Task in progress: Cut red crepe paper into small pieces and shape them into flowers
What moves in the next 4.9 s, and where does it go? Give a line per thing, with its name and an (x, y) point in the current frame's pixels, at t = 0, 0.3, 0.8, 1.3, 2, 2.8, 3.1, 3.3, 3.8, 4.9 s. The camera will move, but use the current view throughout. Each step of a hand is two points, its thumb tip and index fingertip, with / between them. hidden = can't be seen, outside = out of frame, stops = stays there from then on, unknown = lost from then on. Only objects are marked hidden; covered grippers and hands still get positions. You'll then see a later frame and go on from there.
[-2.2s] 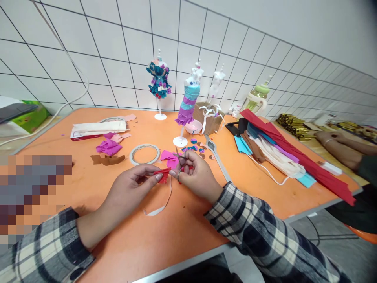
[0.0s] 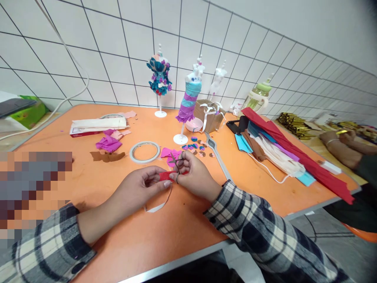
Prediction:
small red crepe paper piece: (166, 176) (165, 176) (170, 177) (167, 176) (159, 165) stops
small metal scissors: (177, 164) (177, 163) (177, 165) (177, 165) (181, 162) (167, 179) (168, 179) (168, 179) stops
left hand: (171, 180)/(170, 180) (172, 179)/(169, 183) (171, 177)/(171, 187) (171, 179)/(167, 189) (159, 166)/(159, 175) (159, 164)/(158, 174) (158, 168)/(159, 177) (158, 167)/(159, 176) (157, 169)/(159, 178) (156, 168)/(156, 177)
right hand: (169, 178)/(178, 165) (173, 176)/(179, 162) (174, 178)/(178, 164) (167, 180)/(178, 165) (166, 176)/(173, 172) (155, 201)/(174, 196) (154, 197)/(175, 195) (154, 197)/(176, 196) (154, 197)/(178, 196) (156, 197)/(177, 198)

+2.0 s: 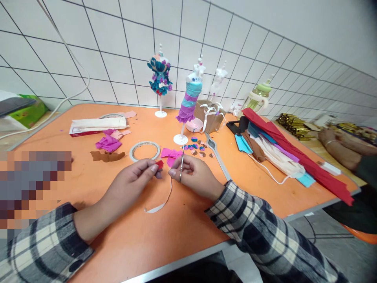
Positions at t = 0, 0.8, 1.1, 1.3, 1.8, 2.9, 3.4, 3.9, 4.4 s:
small metal scissors: (181, 163) (167, 179) (168, 179) (168, 179) (168, 180) (167, 182) stops
left hand: (159, 166)/(159, 175) (160, 164)/(158, 174) (159, 168)/(159, 177) (158, 168)/(159, 176) (158, 169)/(159, 178) (156, 168)/(156, 177) (159, 171)/(159, 180) (158, 172)/(158, 179) (160, 173)/(159, 183)
right hand: (166, 176)/(173, 172) (155, 201)/(174, 196) (154, 197)/(175, 195) (154, 197)/(176, 196) (154, 197)/(178, 197) (156, 198)/(177, 199) stops

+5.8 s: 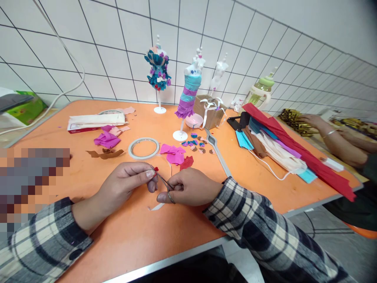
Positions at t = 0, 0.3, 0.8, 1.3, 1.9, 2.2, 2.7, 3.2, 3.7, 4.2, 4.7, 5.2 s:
small red crepe paper piece: (156, 169) (155, 169) (155, 170) (156, 172) (154, 170) (156, 168) (154, 168) (163, 172) (165, 179) (157, 161) (165, 175) (164, 164)
small metal scissors: (166, 182) (165, 182) (166, 183) (166, 183) (167, 183) (166, 182) (167, 181) (180, 159) (175, 167) (178, 156) (172, 172) (177, 161)
left hand: (155, 175)/(154, 184) (154, 175)/(153, 184) (154, 175)/(151, 186) (156, 176)/(152, 187) (155, 175)/(151, 187) (153, 173)/(150, 182) (154, 174)/(151, 186) (165, 170)/(163, 151) (165, 178)/(167, 157) (164, 165)/(167, 163) (170, 180)/(169, 184) (168, 170)/(167, 173)
right hand: (155, 202)/(182, 195) (154, 204)/(183, 194) (155, 205)/(183, 195) (157, 204)/(184, 194) (160, 203)/(186, 195) (157, 204)/(183, 195) (161, 196)/(181, 198) (168, 171)/(165, 164) (162, 184)/(168, 181) (157, 167)/(164, 166) (169, 178)/(166, 175) (163, 167)/(167, 167)

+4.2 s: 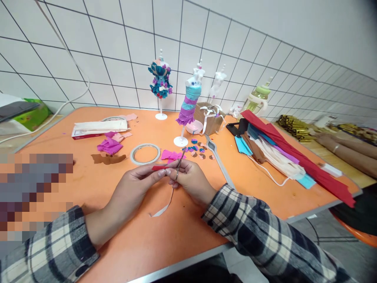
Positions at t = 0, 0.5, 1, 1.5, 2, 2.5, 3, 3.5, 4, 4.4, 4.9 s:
small red crepe paper piece: (159, 167) (166, 181) (166, 170) (154, 171) (156, 167) (157, 172) stops
small metal scissors: (180, 163) (173, 178) (178, 167) (168, 185) stops
left hand: (166, 171)/(169, 169) (172, 187)/(170, 190) (170, 176)/(168, 179) (156, 173)/(155, 176) (157, 170)/(157, 167) (162, 176)/(163, 157) (159, 174)/(164, 176) (161, 175)/(159, 181) (161, 179)/(160, 184) (160, 177)/(156, 186) (161, 178)/(162, 180)
right hand: (160, 174)/(166, 172) (170, 184)/(167, 181) (165, 174)/(169, 173) (157, 205)/(175, 203) (158, 205)/(178, 200) (158, 201)/(180, 200) (160, 196)/(181, 197) (158, 201)/(179, 200) (159, 203)/(179, 201) (158, 202)/(179, 200) (159, 199)/(186, 199)

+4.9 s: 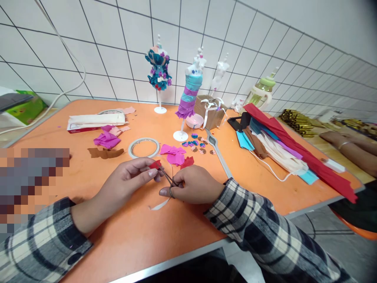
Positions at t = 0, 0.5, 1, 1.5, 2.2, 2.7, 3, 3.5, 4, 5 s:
right hand: (158, 194)/(185, 194) (159, 192)/(184, 193) (155, 200)/(184, 196) (159, 197)/(185, 197) (157, 199)/(185, 195) (161, 196)/(184, 195) (155, 200)/(179, 197) (157, 197)/(179, 194) (161, 196)/(179, 193) (160, 202)/(177, 196)

